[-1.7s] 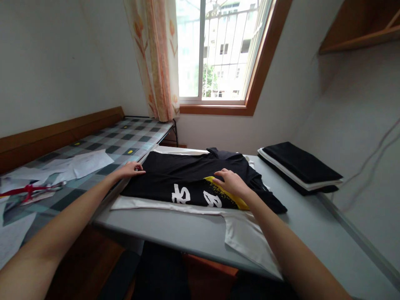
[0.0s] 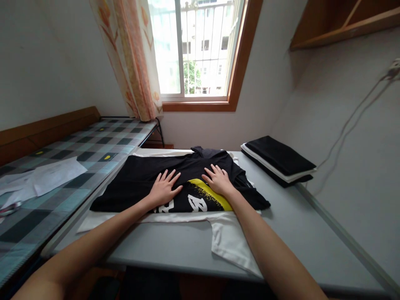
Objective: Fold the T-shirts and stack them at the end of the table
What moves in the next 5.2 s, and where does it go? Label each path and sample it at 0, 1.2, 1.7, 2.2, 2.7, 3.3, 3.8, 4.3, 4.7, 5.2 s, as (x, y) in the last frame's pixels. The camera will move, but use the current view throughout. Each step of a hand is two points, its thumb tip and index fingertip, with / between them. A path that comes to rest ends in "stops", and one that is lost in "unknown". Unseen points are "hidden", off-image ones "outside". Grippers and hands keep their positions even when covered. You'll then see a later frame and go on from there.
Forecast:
left hand: (182, 187)/(181, 174) (184, 185)/(182, 175) (196, 153)/(193, 148) unknown
right hand: (202, 176)/(204, 169) (220, 156)/(221, 151) (222, 158)/(222, 153) (222, 159)/(221, 155) (229, 152)/(227, 152) (221, 164)/(220, 164) (226, 161)/(227, 157) (223, 160)/(224, 156) (222, 162)/(224, 156) (221, 162)/(224, 153)

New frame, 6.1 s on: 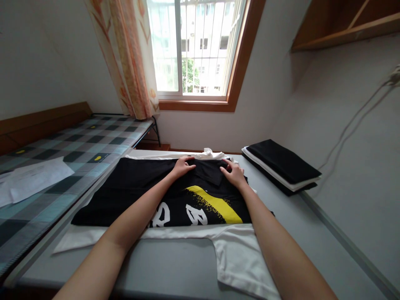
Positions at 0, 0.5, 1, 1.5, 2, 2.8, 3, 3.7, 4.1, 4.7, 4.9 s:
left hand: (195, 166)/(195, 158) (192, 168)/(195, 159) (194, 166)/(196, 162) (192, 167)/(200, 165) (191, 167)/(200, 165) (197, 168)/(202, 166) (202, 173)/(206, 169) (199, 170)/(197, 161) (181, 159)/(181, 158) (141, 162)/(143, 161) (141, 162)/(142, 161)
right hand: (221, 168)/(221, 161) (222, 170)/(219, 169) (221, 167)/(224, 164) (217, 189)/(215, 185) (220, 189)/(214, 185) (209, 177)/(212, 177) (210, 171)/(213, 164) (217, 168)/(223, 161) (218, 168)/(222, 161) (219, 168)/(223, 161) (221, 165)/(222, 158)

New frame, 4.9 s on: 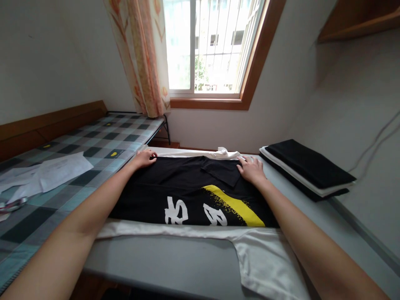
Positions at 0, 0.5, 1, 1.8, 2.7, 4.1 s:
left hand: (156, 160)/(157, 158) (154, 160)/(155, 158) (152, 158)/(153, 157) (136, 183)/(140, 183) (121, 185)/(118, 185) (110, 200)/(112, 194)
right hand: (238, 165)/(237, 158) (240, 162)/(238, 161) (241, 163)/(239, 161) (257, 182)/(251, 180) (210, 187)/(213, 187) (222, 193)/(228, 201)

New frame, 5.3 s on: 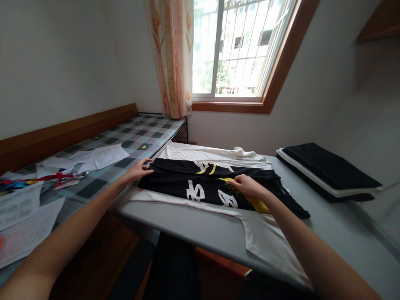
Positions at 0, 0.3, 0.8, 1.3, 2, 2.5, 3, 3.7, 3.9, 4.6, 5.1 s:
left hand: (155, 171)/(153, 163) (154, 176)/(156, 167) (149, 178)/(152, 166) (150, 177)/(149, 170) (147, 179)/(148, 174) (212, 184)/(214, 180) (241, 196)/(245, 185) (198, 174)/(199, 176) (198, 174)/(199, 177) (171, 172)/(175, 173) (163, 176)/(162, 176)
right hand: (228, 181)/(235, 188) (231, 180)/(234, 186) (231, 180)/(234, 183) (231, 181)/(235, 187) (232, 183)/(237, 187) (259, 185)/(264, 193) (272, 188)/(279, 194) (258, 179)/(253, 176) (260, 179)/(257, 178) (221, 176)/(219, 177) (235, 183)/(237, 184)

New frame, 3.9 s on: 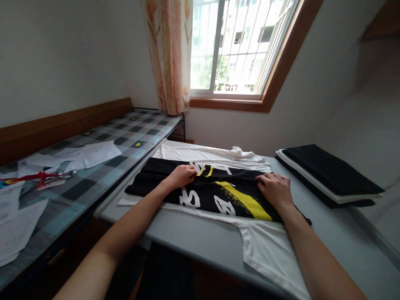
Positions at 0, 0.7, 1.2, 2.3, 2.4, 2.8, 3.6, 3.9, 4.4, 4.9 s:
left hand: (194, 176)/(195, 179) (165, 174)/(169, 175) (156, 178)/(156, 178) (197, 182)/(195, 181) (197, 184)/(196, 182) (198, 187)/(196, 182) (212, 177)/(213, 177) (214, 180)/(215, 181) (216, 181)/(215, 182) (215, 184)/(215, 185)
right hand: (260, 182)/(256, 180) (218, 178)/(216, 179) (233, 187)/(235, 188) (269, 195)/(274, 200) (272, 195)/(277, 202) (273, 199)/(281, 208) (271, 182)/(265, 180) (274, 182)/(267, 179) (275, 187)/(268, 184) (276, 190)/(270, 188)

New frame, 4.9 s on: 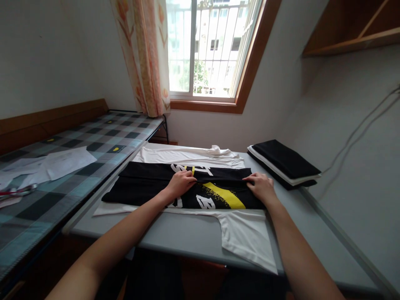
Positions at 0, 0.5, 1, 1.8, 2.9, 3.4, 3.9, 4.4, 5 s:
left hand: (196, 181)/(196, 182) (196, 181)/(197, 181) (196, 182)/(197, 183) (194, 184)/(197, 184) (189, 184)/(192, 184) (145, 178)/(150, 178) (125, 178)/(131, 176) (121, 180)/(127, 179) (122, 182)/(124, 186)
right hand: (248, 181)/(243, 180) (250, 180)/(246, 179) (250, 182)/(246, 182) (251, 184)/(247, 183) (252, 184)/(248, 184) (251, 185)/(246, 183) (250, 185)/(246, 184) (204, 187)/(199, 183) (200, 190)/(198, 188)

